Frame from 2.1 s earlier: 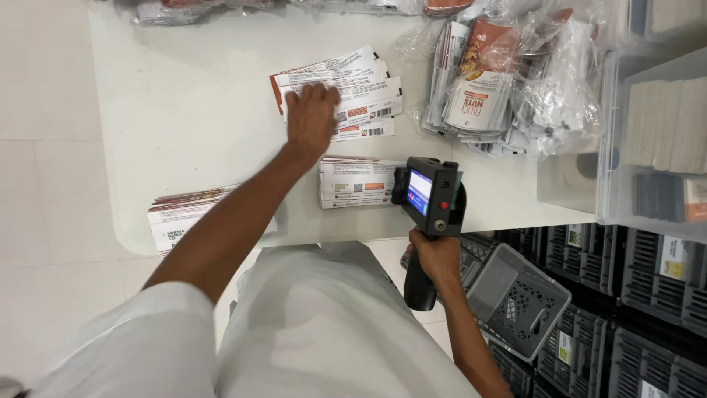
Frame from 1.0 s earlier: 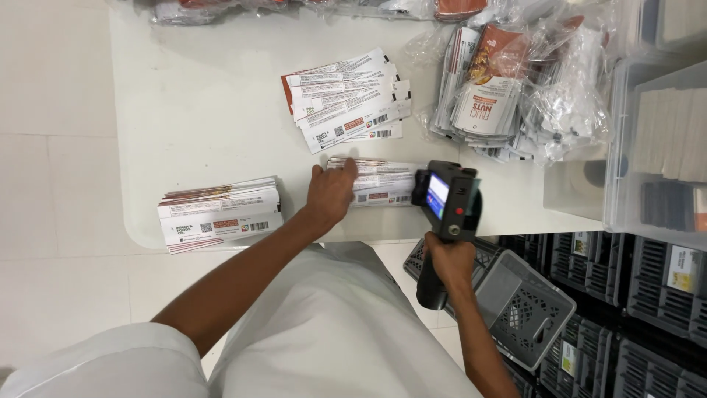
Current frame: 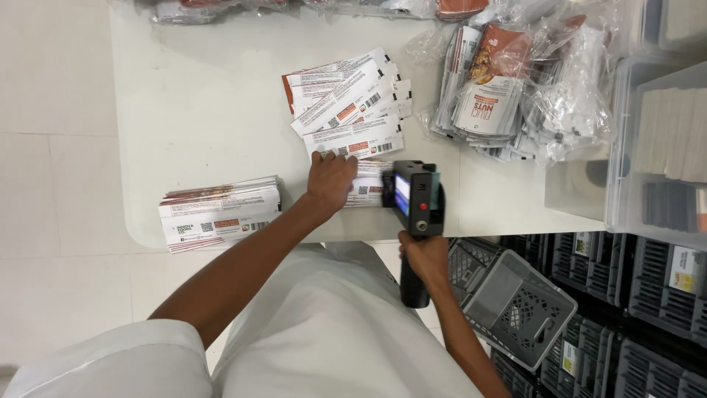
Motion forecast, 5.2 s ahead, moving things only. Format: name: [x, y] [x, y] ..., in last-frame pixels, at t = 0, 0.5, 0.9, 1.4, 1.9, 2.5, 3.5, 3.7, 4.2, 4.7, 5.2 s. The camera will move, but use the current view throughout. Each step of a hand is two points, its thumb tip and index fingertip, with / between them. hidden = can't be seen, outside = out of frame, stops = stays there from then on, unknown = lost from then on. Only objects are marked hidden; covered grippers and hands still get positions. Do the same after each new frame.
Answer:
black handheld inkjet printer: [416, 205] [408, 205] [423, 204] [431, 204] [445, 204] [434, 206] [455, 208] [457, 209] [410, 204] [423, 208] [435, 207]
white printed snack pouch: [353, 138] [336, 61] stops
white printed snack pouch: hidden hidden hidden hidden hidden [362, 154] [350, 116] [350, 116] hidden hidden hidden
white printed snack pouch: hidden hidden hidden hidden hidden hidden [375, 185] [375, 185] [350, 121] [350, 121] hidden
left hand: [345, 186]/[348, 175] [348, 187]/[351, 173] [347, 169]/[349, 150] [345, 164]/[349, 144] [338, 161]/[341, 147] [343, 164]/[345, 147] [353, 186]/[352, 175] [354, 187]/[354, 175] [350, 187]/[350, 170] [348, 177]/[349, 155] [339, 150]/[336, 126]
right hand: [401, 237]/[402, 243] [395, 238]/[394, 246] [404, 236]/[404, 247] [410, 236]/[411, 240] [421, 234]/[419, 241] [416, 238]/[415, 245] [430, 235]/[429, 239] [433, 238]/[433, 240] [396, 238]/[395, 248] [405, 241]/[405, 246] [414, 240]/[415, 246]

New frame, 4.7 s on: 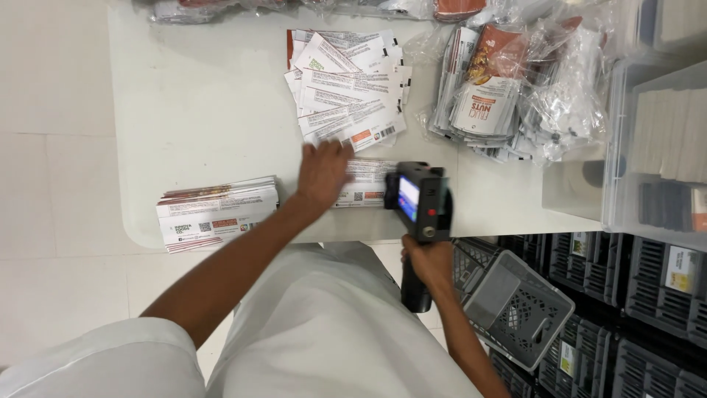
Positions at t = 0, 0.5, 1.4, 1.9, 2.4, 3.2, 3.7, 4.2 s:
black handheld inkjet printer: [421, 209] [433, 208] [430, 201] [414, 199] [407, 200] [444, 202] [449, 202] [440, 202]
white printed snack pouch: hidden hidden hidden hidden hidden [370, 187] [371, 170] [322, 86]
left hand: [347, 178]/[347, 156] [337, 151]/[334, 127] [347, 183]/[348, 175] [345, 187]/[348, 176] [346, 189]/[347, 174] [336, 160]/[337, 149] [349, 169]/[347, 166] [343, 189]/[346, 174]
right hand: [404, 242]/[404, 247] [413, 240]/[413, 247] [415, 234]/[414, 242] [401, 232]/[402, 239] [391, 233]/[392, 244] [421, 235]/[423, 242] [419, 235]/[425, 237] [418, 236]/[422, 243]

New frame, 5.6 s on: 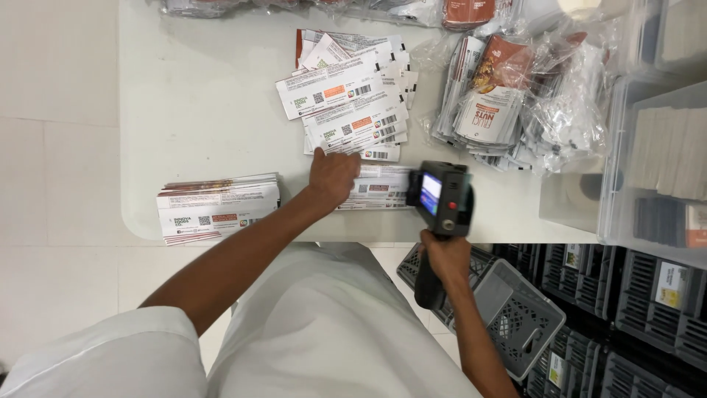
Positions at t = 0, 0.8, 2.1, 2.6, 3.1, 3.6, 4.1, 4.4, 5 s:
black handheld inkjet printer: [441, 205] [418, 206] [436, 209] [447, 206] [449, 206] [443, 206] [430, 207] [414, 206] [408, 206]
left hand: [346, 184]/[350, 175] [355, 180]/[357, 157] [338, 155]/[344, 140] [340, 160]/[345, 146] [347, 179]/[353, 169] [350, 181]/[351, 173] [344, 187]/[349, 180] [352, 178]/[355, 161] [349, 183]/[351, 162]
right hand: [419, 236]/[422, 244] [401, 240]/[400, 246] [413, 244]/[416, 250] [420, 236]/[419, 243] [422, 233]/[425, 240] [421, 237]/[420, 246] [412, 238]/[414, 246] [397, 240]/[398, 247] [396, 241]/[395, 249]

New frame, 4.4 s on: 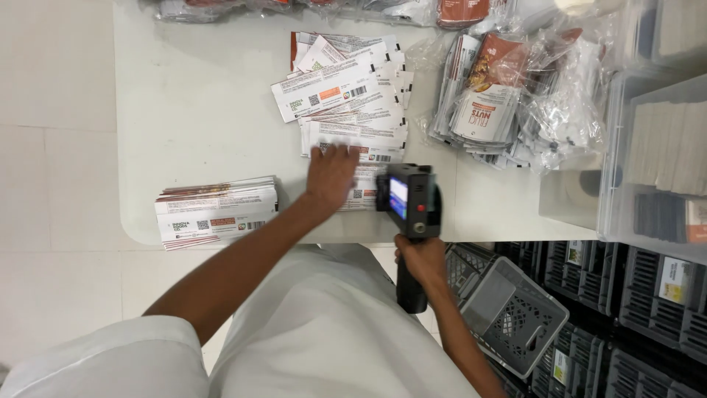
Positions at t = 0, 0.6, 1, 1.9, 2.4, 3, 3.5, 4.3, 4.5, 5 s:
black handheld inkjet printer: [411, 207] [405, 207] [434, 208] [430, 205] [418, 210] [403, 207] [405, 208] [426, 206] [421, 203] [437, 207]
white printed snack pouch: hidden hidden hidden hidden hidden hidden hidden [364, 188] [356, 137] [347, 116]
left hand: [349, 180]/[352, 162] [346, 185]/[348, 164] [335, 154]/[342, 137] [346, 187]/[352, 178] [340, 195]/[346, 186] [348, 190]/[352, 170] [348, 193]/[353, 171] [344, 191]/[349, 177] [348, 173]/[350, 148] [348, 152]/[348, 145]
right hand: [395, 241]/[396, 248] [394, 242]/[394, 250] [411, 243]/[416, 248] [413, 235]/[427, 235] [405, 242]/[408, 248] [391, 240]/[392, 245] [391, 243]/[392, 247] [407, 239]/[409, 247] [402, 239]/[401, 248] [412, 238]/[418, 244]

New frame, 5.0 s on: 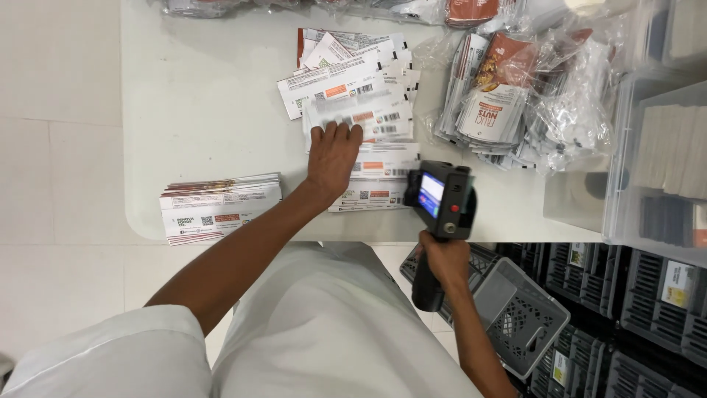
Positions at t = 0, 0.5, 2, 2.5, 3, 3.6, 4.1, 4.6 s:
black handheld inkjet printer: [441, 207] [452, 206] [440, 209] [449, 208] [442, 206] [444, 207] [431, 203] [421, 205]
white printed snack pouch: [355, 115] [356, 72] stops
left hand: [352, 150]/[353, 143] [354, 165]/[355, 141] [341, 162]/[347, 149] [346, 171]/[349, 165] [347, 183]/[352, 169] [349, 186]/[354, 181] [343, 184]/[348, 181] [343, 189]/[349, 181]
right hand: [415, 238]/[421, 244] [430, 236]/[431, 241] [420, 240]/[421, 248] [423, 239]/[424, 244] [421, 236]/[420, 248] [422, 236]/[424, 246] [414, 236]/[418, 244] [407, 238]/[411, 245]

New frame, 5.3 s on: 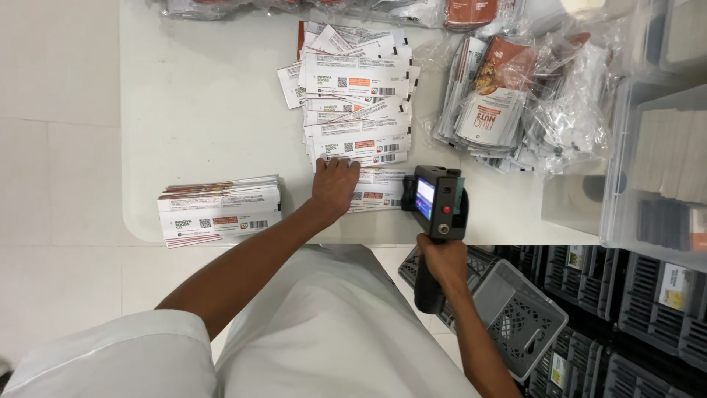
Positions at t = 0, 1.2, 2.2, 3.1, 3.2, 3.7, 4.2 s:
black handheld inkjet printer: [436, 209] [457, 214] [406, 211] [408, 208] [401, 210] [404, 209] [413, 210]
white printed snack pouch: [370, 190] [369, 164] [354, 136] hidden hidden hidden hidden
left hand: [343, 189]/[351, 176] [351, 169]/[354, 165] [346, 200]/[349, 181] [346, 192]/[347, 180] [346, 193]/[347, 182] [345, 191]/[350, 174] [353, 193]/[354, 169]
right hand: [418, 242]/[419, 252] [427, 242]/[432, 246] [395, 244]/[396, 253] [392, 241]/[395, 252] [389, 242]/[392, 250] [391, 242]/[393, 251] [397, 244]/[397, 253]

